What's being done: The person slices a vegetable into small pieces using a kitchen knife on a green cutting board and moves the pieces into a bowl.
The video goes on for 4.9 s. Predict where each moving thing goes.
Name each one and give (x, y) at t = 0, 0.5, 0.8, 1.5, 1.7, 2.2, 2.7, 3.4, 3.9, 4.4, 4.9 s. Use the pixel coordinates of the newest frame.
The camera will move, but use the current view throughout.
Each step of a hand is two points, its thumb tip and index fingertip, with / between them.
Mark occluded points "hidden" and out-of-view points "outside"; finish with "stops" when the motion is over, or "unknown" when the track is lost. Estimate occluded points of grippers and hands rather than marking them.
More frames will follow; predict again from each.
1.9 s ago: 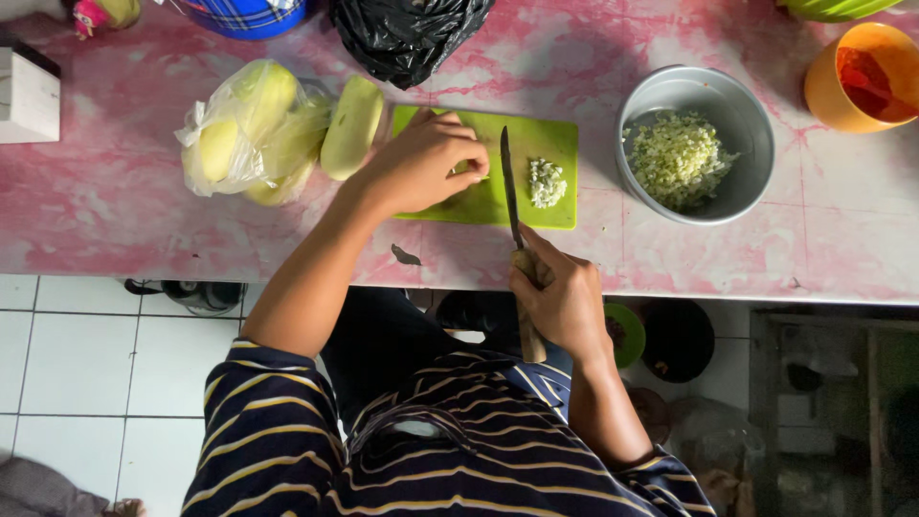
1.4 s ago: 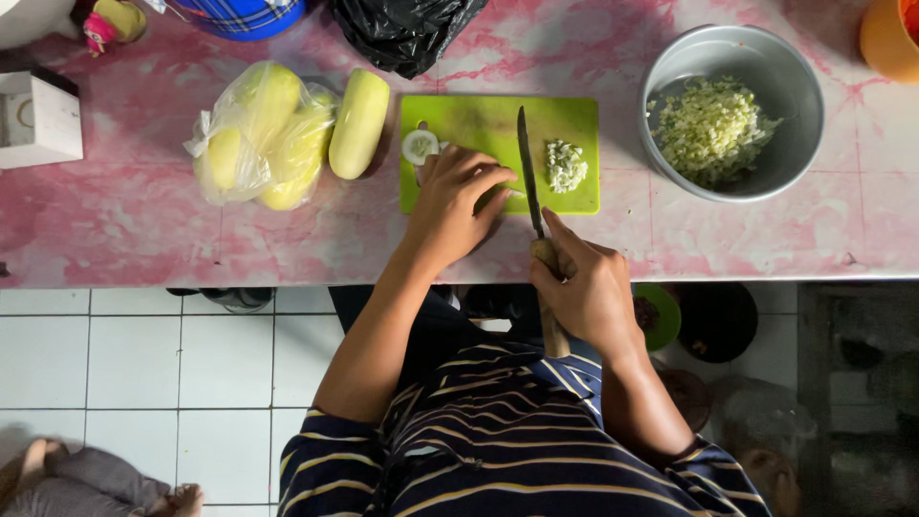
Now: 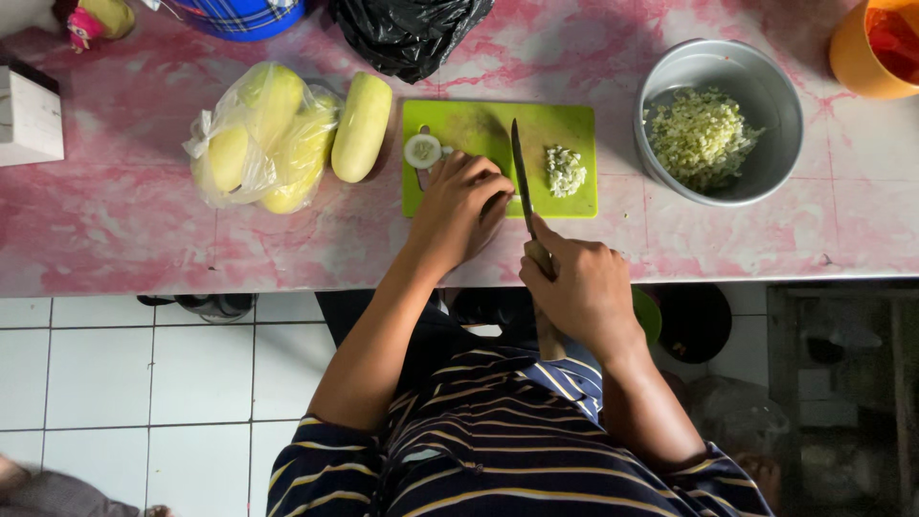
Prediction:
wooden-handled kitchen knife: (533, 237) (523, 224) (526, 230) (526, 234) (523, 220) (526, 234) (515, 221) (548, 217) (555, 217) (567, 216) (584, 236)
left hand: (508, 200)/(507, 193) (505, 203)/(505, 193) (506, 204)/(506, 195) (506, 205)/(504, 197) (505, 206)/(505, 196) (509, 207)/(506, 197) (501, 197)/(501, 194) (519, 215)/(531, 189) (526, 227)/(565, 196) (542, 241)/(582, 218) (539, 223)/(573, 202)
right hand: (524, 264)/(530, 217) (515, 251)/(524, 204) (519, 260)/(528, 213) (517, 265)/(526, 217) (517, 251)/(526, 203) (515, 265)/(526, 216) (506, 254)/(518, 203) (541, 248)/(556, 201) (548, 255)/(604, 173) (559, 258)/(615, 175) (578, 273)/(627, 199)

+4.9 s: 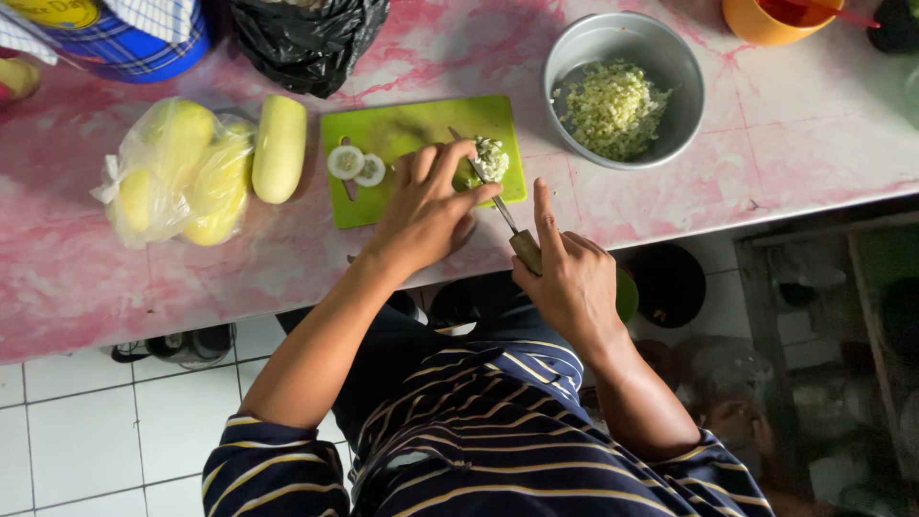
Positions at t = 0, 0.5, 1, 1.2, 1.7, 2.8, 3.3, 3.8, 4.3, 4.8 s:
wooden-handled kitchen knife: (510, 223) (531, 248) (526, 211) (538, 223) (527, 235) (484, 204) (492, 209) (494, 215) (514, 205) (502, 210)
left hand: (468, 218)/(495, 191) (449, 190)/(454, 149) (474, 226)/(483, 210) (478, 216)/(485, 215) (487, 199)/(485, 192) (472, 175)/(451, 96) (466, 166)/(483, 133) (453, 157)/(486, 144) (459, 160)/(442, 135) (461, 158)/(450, 144)
right hand: (514, 260)/(540, 179) (542, 296)/(552, 234) (526, 246)/(532, 204) (534, 256)/(544, 216) (533, 271)/(533, 233) (482, 237)/(490, 194) (508, 234)/(496, 202) (515, 230)/(492, 209) (531, 232)/(513, 197) (511, 239)/(505, 202)

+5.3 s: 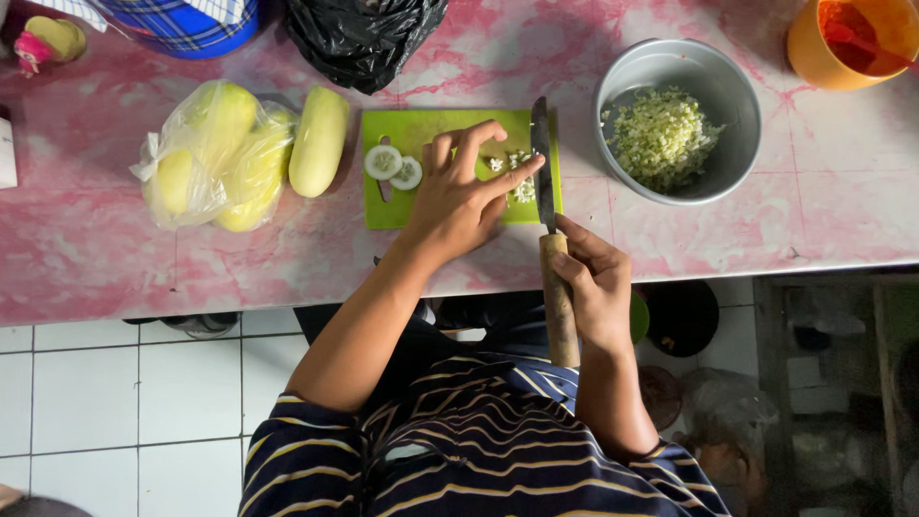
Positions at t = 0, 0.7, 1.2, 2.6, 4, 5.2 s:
wooden-handled kitchen knife: (551, 231) (535, 234) (537, 241) (477, 251) (504, 230) (489, 242)
round cucumber slices: (392, 167) (392, 167) (392, 167) (420, 179) (433, 175) (453, 190)
left hand: (500, 192)/(543, 160) (502, 194)/(526, 173) (498, 214)/(525, 199) (420, 198)/(423, 169) (426, 168)/(422, 170) (456, 203)/(456, 182)
right hand: (559, 259)/(556, 221) (531, 272)/(544, 219) (538, 278)/(563, 210) (478, 279)/(481, 230) (495, 260)/(508, 214) (483, 274)/(489, 210)

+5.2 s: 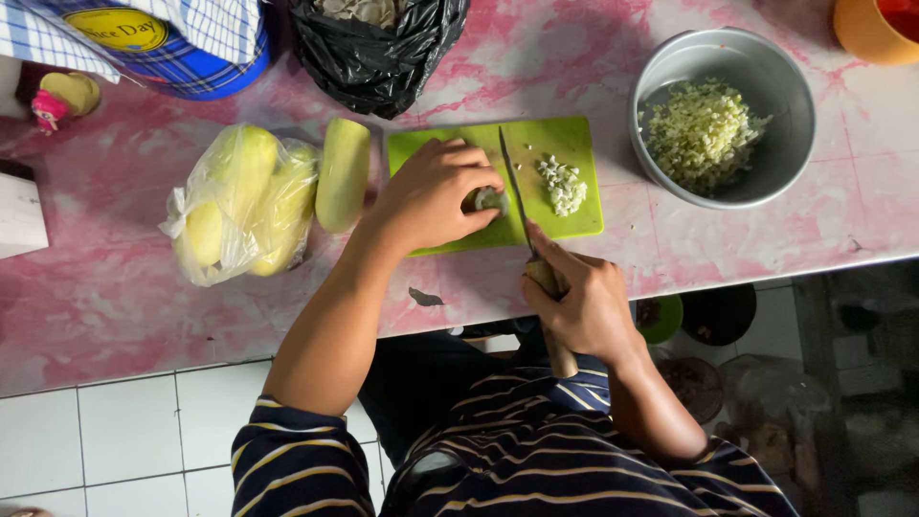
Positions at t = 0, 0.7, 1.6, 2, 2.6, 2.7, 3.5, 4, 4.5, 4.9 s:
wooden-handled kitchen knife: (533, 251) (514, 258) (513, 255) (514, 251) (510, 249) (508, 250) (509, 252) (510, 250) (505, 255) (505, 246)
left hand: (494, 214)/(493, 193) (493, 217)/(490, 193) (489, 215)/(487, 194) (485, 213)/(487, 193) (483, 210)/(484, 193) (482, 210)/(483, 193) (477, 209)/(470, 196) (473, 208)/(466, 193) stops
right hand: (528, 285)/(531, 219) (507, 288)/(510, 233) (506, 286)/(508, 227) (511, 282)/(510, 220) (504, 280)/(506, 218) (504, 279)/(506, 219) (506, 283)/(506, 221) (510, 278)/(505, 218) (504, 285)/(500, 224) (505, 271)/(504, 212)

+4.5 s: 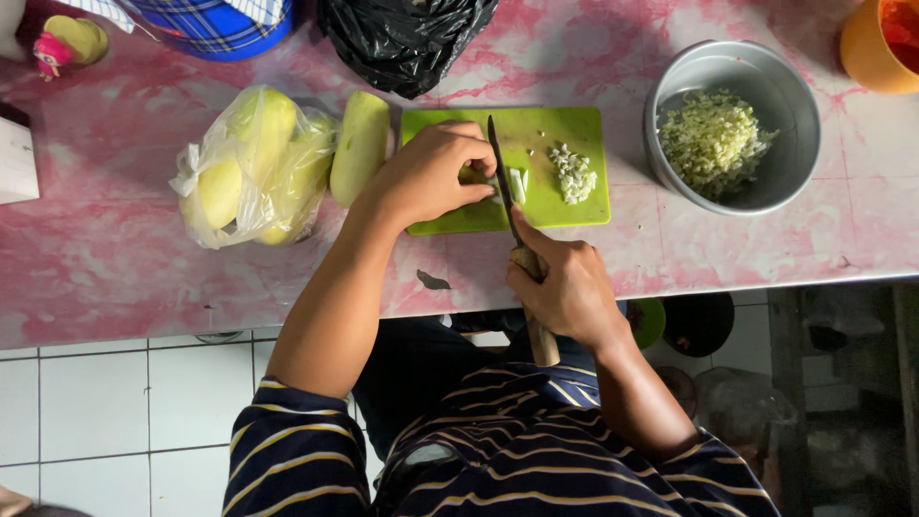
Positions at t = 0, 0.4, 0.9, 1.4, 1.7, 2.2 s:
wooden-handled kitchen knife: (518, 241) (519, 232) (510, 235) (526, 231) (537, 230) (506, 238)
right hand: (516, 271)/(516, 210) (517, 257)/(521, 198) (504, 263)/(505, 204) (523, 258)/(529, 198) (527, 255)/(537, 196) (496, 264)/(506, 201)

